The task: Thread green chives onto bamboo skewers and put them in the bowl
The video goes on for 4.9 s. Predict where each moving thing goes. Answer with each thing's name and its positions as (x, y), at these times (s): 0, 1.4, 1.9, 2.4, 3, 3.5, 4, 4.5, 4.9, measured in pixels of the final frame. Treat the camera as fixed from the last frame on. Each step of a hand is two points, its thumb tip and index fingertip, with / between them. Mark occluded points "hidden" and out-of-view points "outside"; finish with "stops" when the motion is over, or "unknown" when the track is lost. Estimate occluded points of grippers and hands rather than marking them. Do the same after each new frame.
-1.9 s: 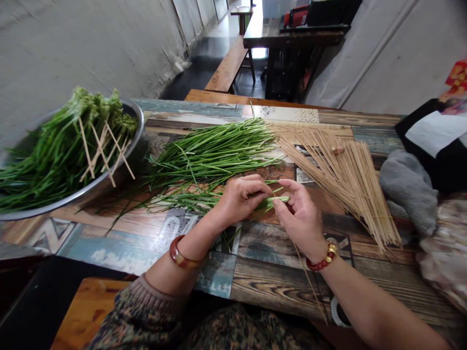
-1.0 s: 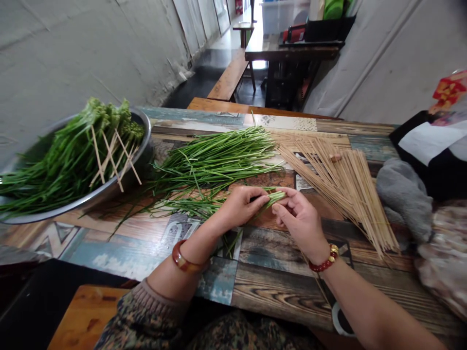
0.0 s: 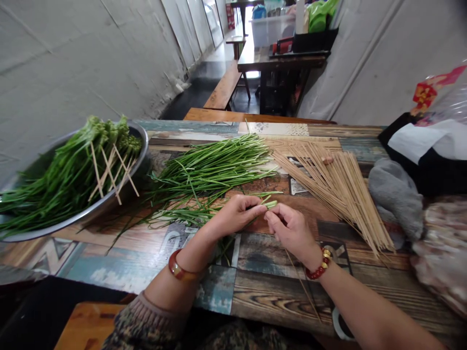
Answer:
bamboo skewer: (290, 259) (298, 282) (299, 282) (306, 272) (301, 266) stops
bunch of green chives: (212, 213) (232, 228) (236, 229) (240, 224) (242, 222) (241, 223) stops
single green chive: hidden (234, 200) (234, 197) (233, 205) (233, 210) stops
left hand: (268, 208)/(256, 221) (259, 191)/(261, 191) (271, 188)/(266, 187) (272, 199)/(269, 197) (267, 204)/(265, 205) (266, 205)/(264, 208) stops
right hand: (267, 213)/(268, 223) (266, 216)/(267, 219) (267, 215)/(266, 215) (274, 209)/(270, 205) (274, 209)/(271, 205) (271, 210)/(268, 207) stops

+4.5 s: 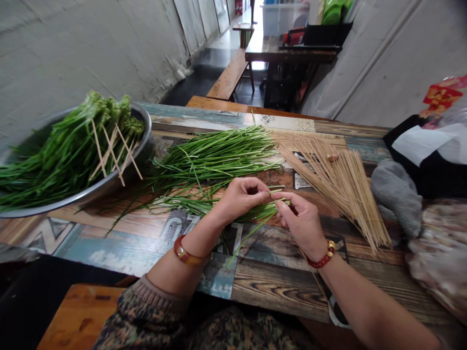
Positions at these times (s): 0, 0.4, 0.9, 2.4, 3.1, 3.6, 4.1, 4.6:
bamboo skewer: (301, 254) (301, 254) (301, 254) (299, 247) (292, 240) (289, 244) (290, 256) (286, 259)
bunch of green chives: (244, 214) (244, 215) (244, 215) (240, 205) (234, 202) (236, 205) (242, 213) (241, 216)
left hand: (275, 196)/(269, 200) (275, 197)/(269, 201) (275, 196)/(268, 202) (268, 191)/(268, 198) (267, 188)/(261, 200) (275, 201)/(260, 204) (268, 196)/(269, 199) (258, 193)/(262, 196)
right hand: (276, 202)/(271, 197) (276, 202)/(272, 199) (275, 203)/(274, 191) (272, 204)/(273, 190) (274, 206)/(273, 214) (272, 205)/(273, 215) (273, 201)/(273, 205) (272, 206)/(272, 210)

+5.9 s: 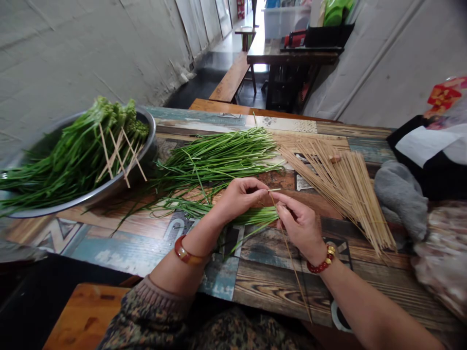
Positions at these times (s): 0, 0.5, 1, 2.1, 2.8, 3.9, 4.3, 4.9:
bamboo skewer: (290, 257) (292, 256) (293, 258) (294, 256) (294, 257) (294, 259) (295, 253) (292, 237)
bunch of green chives: (245, 217) (245, 218) (246, 219) (244, 219) (244, 219) (244, 219) (244, 214) (239, 206)
left hand: (269, 193)/(271, 196) (269, 193)/(271, 197) (269, 193)/(271, 196) (270, 194)/(272, 197) (272, 195)/(271, 198) (274, 199)/(270, 204) (273, 202)/(275, 205) (266, 188)/(267, 196)
right hand: (279, 207)/(268, 196) (279, 207)/(268, 196) (280, 207)/(267, 196) (279, 208)/(268, 196) (278, 207)/(270, 197) (278, 206)/(276, 195) (280, 202)/(279, 187) (276, 205)/(273, 213)

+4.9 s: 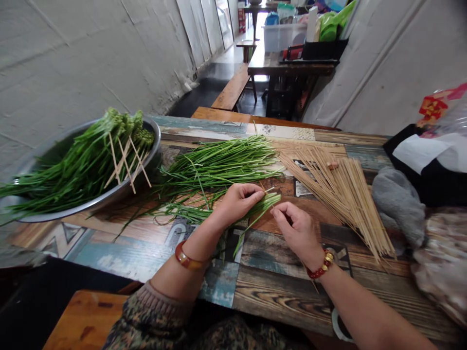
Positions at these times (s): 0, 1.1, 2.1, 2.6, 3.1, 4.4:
bamboo skewer: (292, 243) (287, 248) (292, 245) (292, 249) stops
bunch of green chives: (239, 212) (241, 212) (243, 213) (234, 218) (232, 219) (230, 215)
single green chive: hidden hidden (234, 176) (226, 179) (185, 194) (203, 148)
left hand: (266, 194)/(267, 202) (261, 191)/(263, 193) (257, 174)/(260, 175) (255, 175)/(252, 175) (201, 191)/(197, 191) (249, 127)/(251, 132)

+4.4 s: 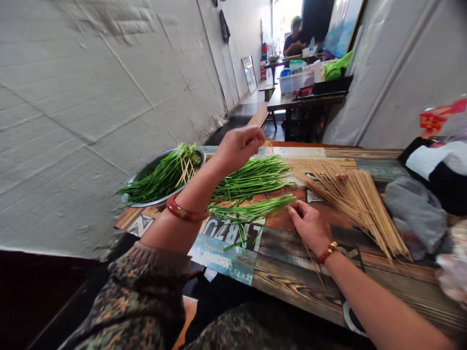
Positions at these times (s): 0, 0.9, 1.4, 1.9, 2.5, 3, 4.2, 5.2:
bamboo skewer: (304, 241) (302, 231) (303, 230) (303, 237) (306, 244) (307, 246) (306, 250) (308, 249)
bunch of green chives: (252, 209) (260, 204) (266, 208) (268, 214) stops
single green chive: (237, 157) (254, 187) (258, 197) (260, 199) (260, 199) (258, 199) stops
left hand: (262, 145)/(263, 148) (280, 182)/(280, 182) (282, 190)/(282, 194) (283, 193)/(283, 197) stops
right hand: (289, 208)/(288, 214) (289, 205)/(288, 211) (290, 206)/(288, 202) (292, 210)/(287, 200) stops

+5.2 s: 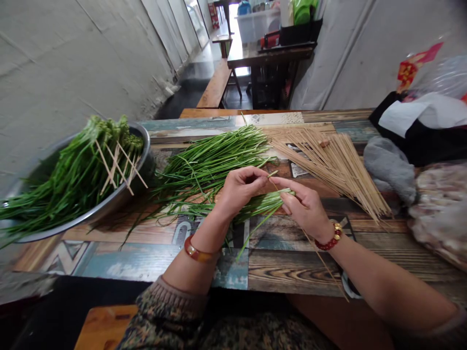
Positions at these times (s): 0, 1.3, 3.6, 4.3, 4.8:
left hand: (270, 180)/(270, 181) (265, 179)/(270, 182) (274, 188)/(272, 197) (269, 187)/(272, 191) (259, 164)/(257, 166)
right hand: (282, 195)/(270, 181) (281, 194)/(272, 178) (278, 193)/(275, 179) (275, 188)/(275, 189) (276, 186)/(273, 190)

